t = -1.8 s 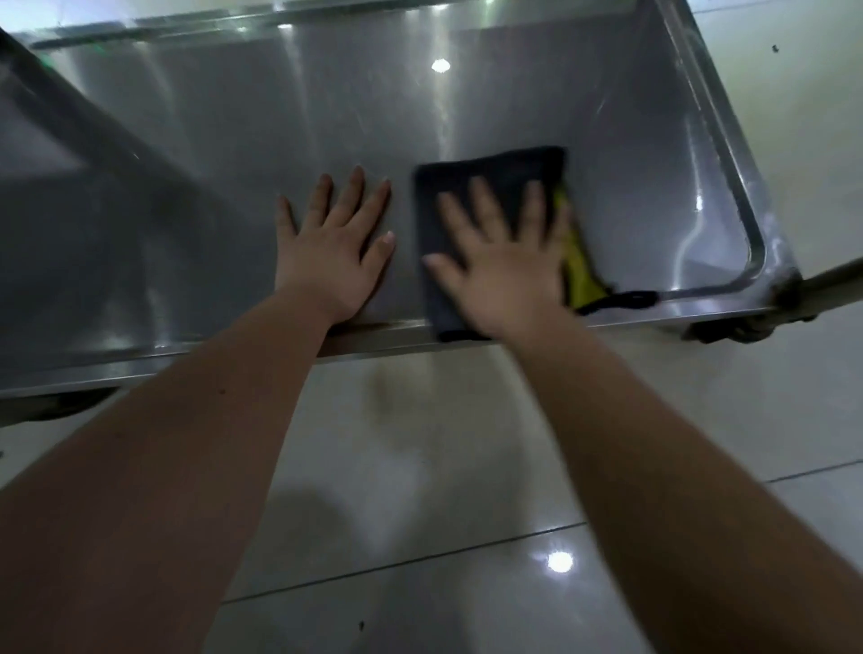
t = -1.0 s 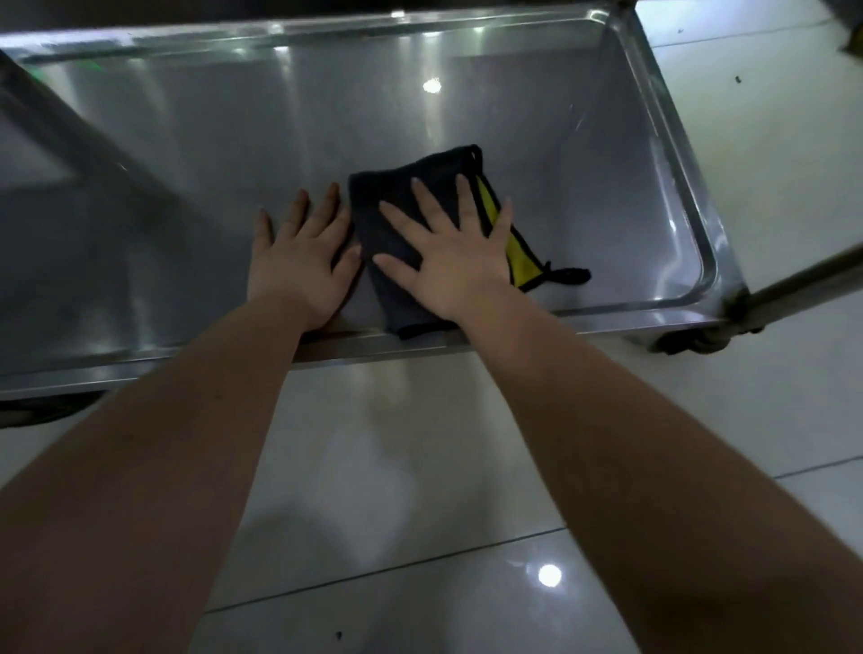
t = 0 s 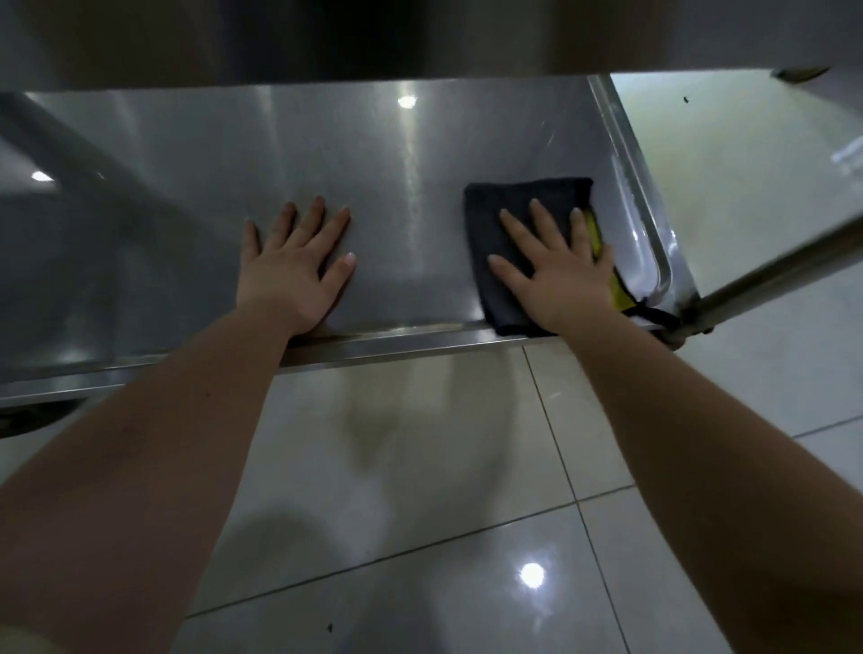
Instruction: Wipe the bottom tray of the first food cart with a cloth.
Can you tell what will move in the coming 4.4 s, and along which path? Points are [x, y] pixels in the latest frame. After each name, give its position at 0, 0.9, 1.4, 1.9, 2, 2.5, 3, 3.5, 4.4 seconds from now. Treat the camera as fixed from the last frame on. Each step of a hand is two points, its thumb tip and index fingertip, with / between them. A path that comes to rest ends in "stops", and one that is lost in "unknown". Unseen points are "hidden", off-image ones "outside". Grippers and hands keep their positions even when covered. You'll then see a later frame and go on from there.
dark gray and yellow cloth: [539, 253] [338, 283] [119, 267] [95, 295] [86, 297] [207, 302] [66, 280] [11, 275] [68, 313]
left hand: [348, 254]/[341, 206] [376, 260]/[359, 217] [181, 256]/[154, 215] [168, 293]/[136, 241] [154, 294]/[126, 243] [264, 303]/[251, 248] [128, 276]/[99, 226] [66, 267]/[16, 218] [127, 321]/[76, 255]
right hand: [495, 259]/[508, 211] [408, 254]/[414, 213] [363, 272]/[384, 223] [365, 273]/[385, 228] [353, 278]/[365, 232] [274, 278]/[292, 230] [276, 281]/[290, 235] [281, 278]/[292, 234] [272, 283]/[290, 233]

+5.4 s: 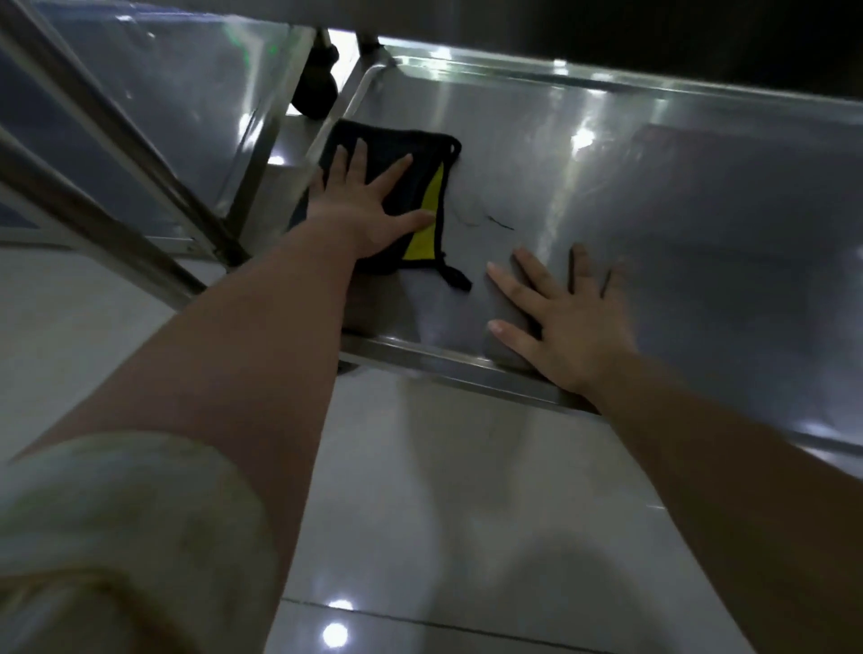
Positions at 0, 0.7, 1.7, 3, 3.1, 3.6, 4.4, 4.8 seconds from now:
dark gray and yellow cloth: [380, 197] [383, 290] [512, 228] [647, 290] [624, 320] [610, 342] [639, 353] [622, 350]
left hand: [428, 216]/[402, 156] [443, 319]/[417, 241] [557, 248]/[537, 193] [710, 326]/[689, 256] [677, 363]/[659, 286] [652, 374]/[650, 303] [685, 346]/[667, 300] [606, 297]/[599, 240]
right hand: [495, 319]/[496, 258] [592, 362]/[593, 293] [682, 372]/[682, 308] [735, 369]/[763, 298] [736, 368]/[764, 298] [735, 373]/[760, 304] [784, 366]/[779, 325] [661, 291]/[670, 245]

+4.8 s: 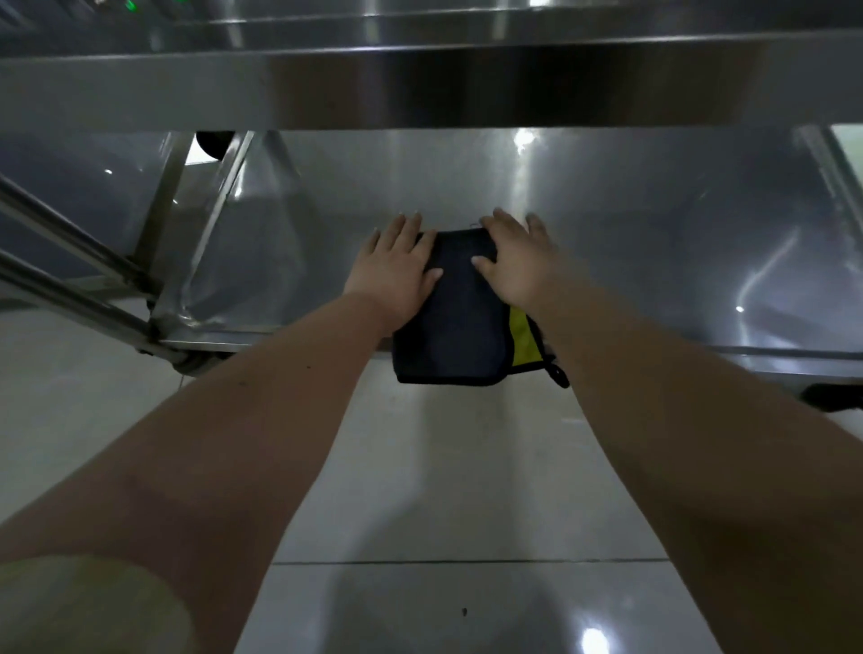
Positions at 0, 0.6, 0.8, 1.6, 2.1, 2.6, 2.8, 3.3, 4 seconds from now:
dark gray and yellow cloth: [462, 306] [440, 322] [382, 337] hidden hidden hidden hidden hidden hidden
left hand: [435, 265]/[427, 221] [384, 306]/[380, 287] [303, 335]/[317, 305] unknown
right hand: [476, 253]/[483, 217] [480, 278]/[468, 271] [472, 344]/[447, 310] unknown

